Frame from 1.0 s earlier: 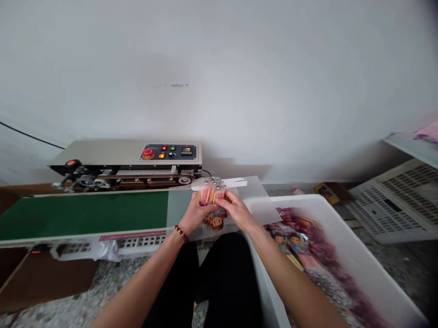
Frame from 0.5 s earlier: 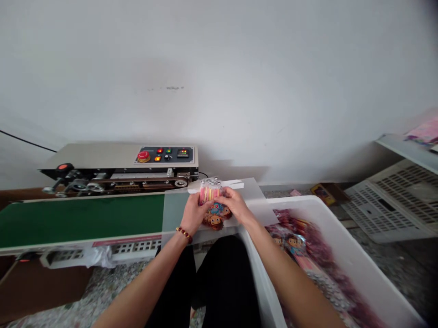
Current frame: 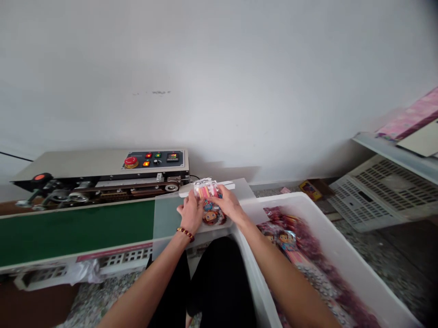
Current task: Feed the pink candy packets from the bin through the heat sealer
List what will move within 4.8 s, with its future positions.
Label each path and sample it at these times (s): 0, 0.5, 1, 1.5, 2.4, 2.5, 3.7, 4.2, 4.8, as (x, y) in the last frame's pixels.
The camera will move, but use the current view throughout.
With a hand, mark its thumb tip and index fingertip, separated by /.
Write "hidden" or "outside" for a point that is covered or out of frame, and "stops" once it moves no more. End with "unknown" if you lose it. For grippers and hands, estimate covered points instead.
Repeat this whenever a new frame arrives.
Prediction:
bunch of pink candy packets: (210, 202) (207, 205) (198, 206) (201, 207) (208, 206) (207, 206) (214, 204) stops
pink candy packet: hidden hidden hidden (183, 210) (77, 222) (77, 222) hidden hidden hidden
pink candy packet: hidden hidden hidden hidden hidden hidden (184, 206) (162, 210) (84, 221)
pink candy packet: hidden hidden hidden hidden hidden hidden hidden (198, 208) (178, 209)
left hand: (201, 199)/(196, 191) (199, 211)/(200, 200) (187, 211)/(191, 201) (187, 209)/(190, 198) (182, 211)/(187, 199) (176, 212)/(181, 200) (164, 209)/(169, 200) (161, 214)/(168, 201) (179, 213)/(184, 200)
right hand: (206, 197)/(211, 191) (208, 198)/(216, 186) (204, 206)/(200, 196) (199, 205)/(194, 198) (204, 203)/(199, 195) (203, 204)/(198, 196) (185, 203)/(182, 198) (200, 205)/(193, 198) (210, 202)/(207, 195)

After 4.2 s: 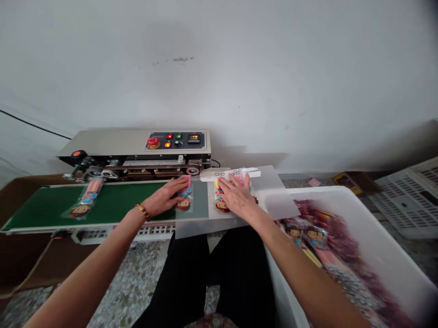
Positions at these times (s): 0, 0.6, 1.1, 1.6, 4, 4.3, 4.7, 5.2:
bunch of pink candy packets: (234, 192) (237, 193) (242, 188) (225, 191) hidden hidden hidden hidden
bunch of pink candy packets: hidden hidden hidden hidden (373, 257) (330, 248) (250, 205) (227, 192)
pink candy packet: (183, 193) (114, 197) (114, 197) hidden hidden hidden hidden hidden
pink candy packet: (221, 194) (200, 194) (145, 194) (145, 194) hidden hidden hidden hidden
pink candy packet: hidden hidden (208, 194) (180, 194) hidden hidden hidden hidden
left hand: (182, 197)/(188, 185) (200, 197)/(205, 184) (189, 194)/(195, 185) (176, 196)/(181, 184) (267, 247)/(281, 236) (307, 256)/(316, 231) (255, 206)/(250, 193) (220, 191)/(213, 176)
right hand: (221, 192)/(214, 183) (233, 189)/(229, 181) (208, 188)/(203, 180) (221, 194)/(217, 184) (395, 271)/(385, 275) (346, 255)/(326, 243) (276, 193)/(272, 194) (231, 183)/(233, 177)

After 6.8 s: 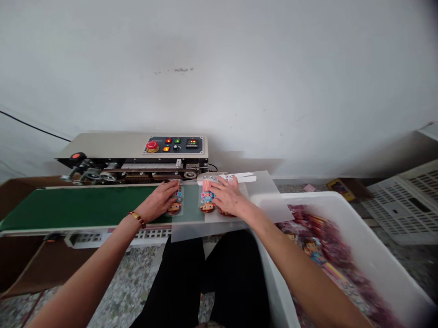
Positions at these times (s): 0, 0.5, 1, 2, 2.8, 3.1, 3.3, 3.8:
bunch of pink candy packets: (215, 197) (224, 198) (217, 199) (222, 198) (213, 197) (208, 196) stops
pink candy packet: (175, 199) (114, 197) (114, 197) hidden hidden hidden hidden hidden
pink candy packet: (207, 197) (194, 198) (135, 198) hidden hidden hidden hidden hidden
pink candy packet: hidden hidden hidden (200, 195) (77, 194) (77, 194) (77, 194) hidden
pink candy packet: hidden hidden hidden hidden (196, 196) (161, 196) (136, 197) (136, 197)
left hand: (176, 196)/(181, 189) (194, 200)/(199, 188) (205, 199)/(208, 189) (201, 197)/(203, 188) (193, 199)/(198, 186) (174, 194)/(178, 186) (200, 199)/(204, 187) (167, 192)/(171, 186)
right hand: (215, 198)/(206, 192) (220, 196)/(214, 189) (216, 191)/(209, 187) (223, 196)/(217, 190) (216, 197)/(210, 188) (210, 196)/(204, 188) (212, 194)/(206, 186) (205, 194)/(200, 189)

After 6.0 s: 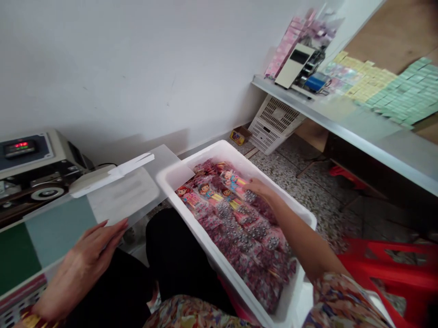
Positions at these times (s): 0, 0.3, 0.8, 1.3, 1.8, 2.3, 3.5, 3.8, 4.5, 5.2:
bunch of pink candy packets: (238, 183) (202, 198) (128, 195) (125, 193) (122, 193) (111, 195) (132, 189) (131, 189) (131, 189) (119, 199)
pink candy packet: hidden hidden hidden hidden (66, 213) (21, 240) hidden hidden hidden hidden
pink candy packet: hidden hidden hidden hidden hidden (94, 206) outside outside hidden hidden
pink candy packet: hidden hidden hidden hidden hidden hidden (92, 204) (70, 215) outside outside
pink candy packet: hidden hidden hidden hidden hidden hidden hidden hidden (80, 211) outside
left hand: (117, 243)/(126, 223) (181, 207)/(179, 179) (126, 189)/(125, 189) (105, 206)/(106, 195) (95, 208)/(98, 194) (38, 235)/(46, 217) (109, 204)/(108, 190) (86, 215)/(87, 196) (95, 211)/(94, 194) (58, 223)/(64, 211)
right hand: (242, 189)/(243, 185) (214, 200)/(208, 190) (132, 180)/(131, 168) (123, 177)/(127, 164) (119, 190)/(111, 187) (87, 202)/(90, 196) (126, 185)/(114, 182) (126, 186)/(116, 182) (124, 188)/(115, 181) (119, 199)/(110, 195)

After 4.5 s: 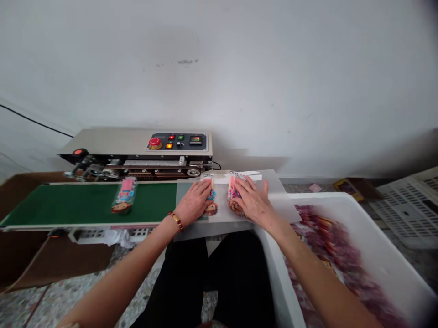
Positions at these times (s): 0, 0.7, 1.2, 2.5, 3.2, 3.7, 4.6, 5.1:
bunch of pink candy packets: (237, 197) (226, 199) (225, 195) (245, 199) (250, 196) (241, 207) (221, 197) (221, 196)
pink candy packet: (211, 198) (144, 194) (144, 194) hidden hidden hidden hidden hidden
pink candy packet: hidden hidden hidden hidden (202, 196) (195, 196) (89, 196) (89, 196)
left hand: (210, 199)/(215, 186) (192, 195)/(197, 188) (207, 199)/(213, 186) (188, 191)/(193, 184) (183, 195)/(189, 184) (194, 198)/(199, 187) (215, 200)/(217, 187) (211, 197)/(215, 184)
right hand: (236, 194)/(230, 184) (228, 201)/(222, 192) (225, 198)/(218, 187) (208, 193)/(205, 188) (208, 193)/(201, 188) (230, 197)/(225, 190) (224, 194)/(217, 187) (224, 190)/(217, 181)

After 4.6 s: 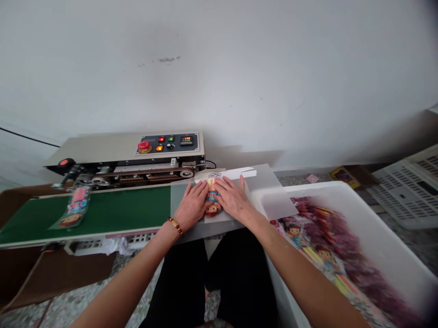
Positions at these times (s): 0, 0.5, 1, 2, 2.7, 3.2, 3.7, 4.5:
bunch of pink candy packets: (216, 197) (216, 195) (201, 196) hidden hidden hidden hidden hidden
bunch of pink candy packets: hidden hidden hidden (339, 271) (335, 273) (333, 271) (312, 250) (272, 237)
left hand: (210, 200)/(211, 186) (206, 197)/(209, 184) (167, 198)/(171, 187) unknown
right hand: (218, 193)/(211, 187) (218, 189)/(211, 181) (201, 192)/(197, 188) (359, 264)/(349, 251) (309, 256)/(318, 263) (308, 258)/(314, 255) (314, 256)/(315, 251) (286, 244)/(272, 222)

